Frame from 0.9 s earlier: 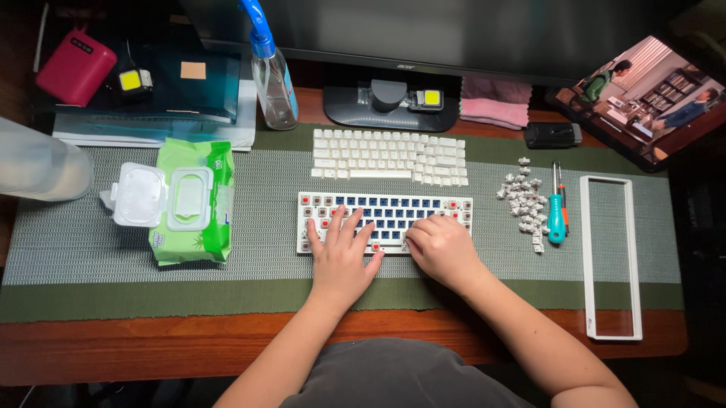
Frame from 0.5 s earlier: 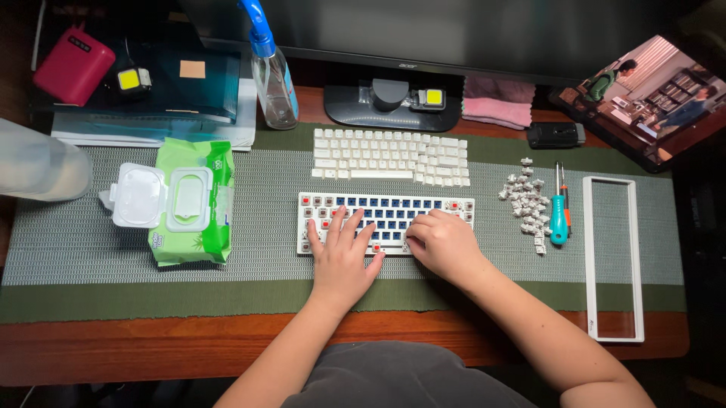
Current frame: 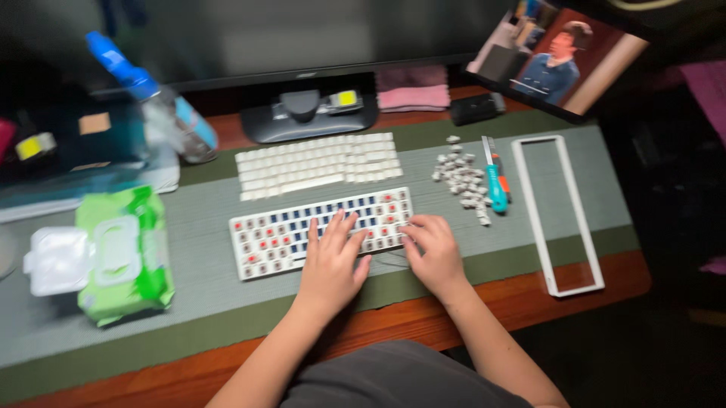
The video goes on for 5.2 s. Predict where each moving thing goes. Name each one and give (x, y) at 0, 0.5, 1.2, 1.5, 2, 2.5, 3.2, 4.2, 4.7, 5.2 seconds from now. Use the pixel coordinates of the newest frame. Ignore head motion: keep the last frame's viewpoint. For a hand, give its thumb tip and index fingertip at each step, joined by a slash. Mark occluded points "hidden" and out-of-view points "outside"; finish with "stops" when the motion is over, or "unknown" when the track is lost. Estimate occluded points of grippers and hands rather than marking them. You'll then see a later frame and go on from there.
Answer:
small white keyboard switch: (484, 221) (489, 218) (381, 268) (356, 276) (350, 245) hidden hidden hidden hidden hidden
small white keyboard switch: (482, 213) (482, 213) (482, 213) (482, 213) (482, 213) (482, 213) (482, 213) (486, 212) (463, 223) (375, 265)
left hand: (366, 258)/(362, 232) (414, 250)/(419, 228) (383, 277)/(382, 262) (360, 285)/(358, 273) (320, 267)/(316, 254) (320, 263)/(315, 250) (323, 263)/(315, 244) (425, 247)/(431, 227) (423, 255)/(430, 235) (370, 273)/(368, 259)
right hand: (406, 239)/(404, 228) (482, 222)/(491, 205) (395, 270)/(388, 255) (368, 281)/(362, 275) (357, 246)/(356, 241) (345, 243)/(346, 242) (345, 244)/(345, 243) (482, 220)/(490, 215) (467, 225)/(471, 220) (383, 265)/(378, 255)

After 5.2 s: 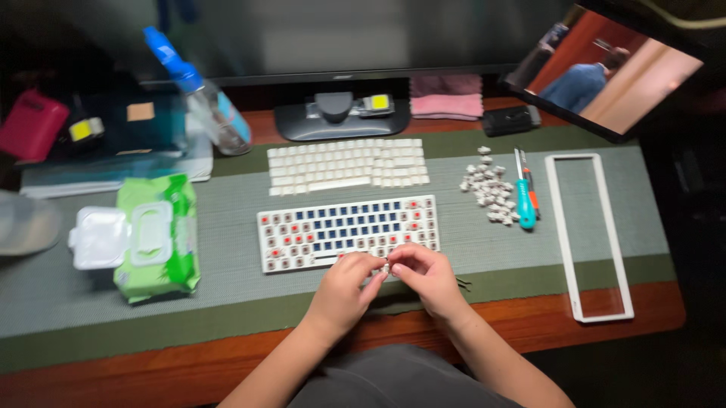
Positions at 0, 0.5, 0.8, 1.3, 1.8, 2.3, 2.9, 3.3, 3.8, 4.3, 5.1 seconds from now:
small white keyboard switch: (387, 269) (341, 266) (330, 249) hidden hidden hidden hidden hidden hidden hidden hidden
small white keyboard switch: (507, 221) (507, 221) (507, 221) (507, 221) (507, 221) (507, 221) (496, 219) (488, 218) (412, 260) (370, 258) hidden
left hand: (381, 276)/(380, 262) (335, 273)/(343, 264) (311, 269)/(312, 252) (306, 264)/(298, 245) (305, 265)/(298, 245) (305, 266)/(299, 246) (406, 246)/(414, 230) (413, 247)/(420, 230) (406, 269)/(415, 250) (363, 264)/(363, 251) (328, 261)/(307, 225)
right hand: (395, 269)/(391, 259) (345, 273)/(344, 265) (328, 254)/(326, 247) (316, 250)/(313, 244) (315, 250)/(311, 245) (317, 252)/(314, 245) (473, 231)/(473, 219) (487, 225)/(491, 215) (422, 258)/(418, 248) (378, 258)/(368, 256) (335, 252)/(334, 245)

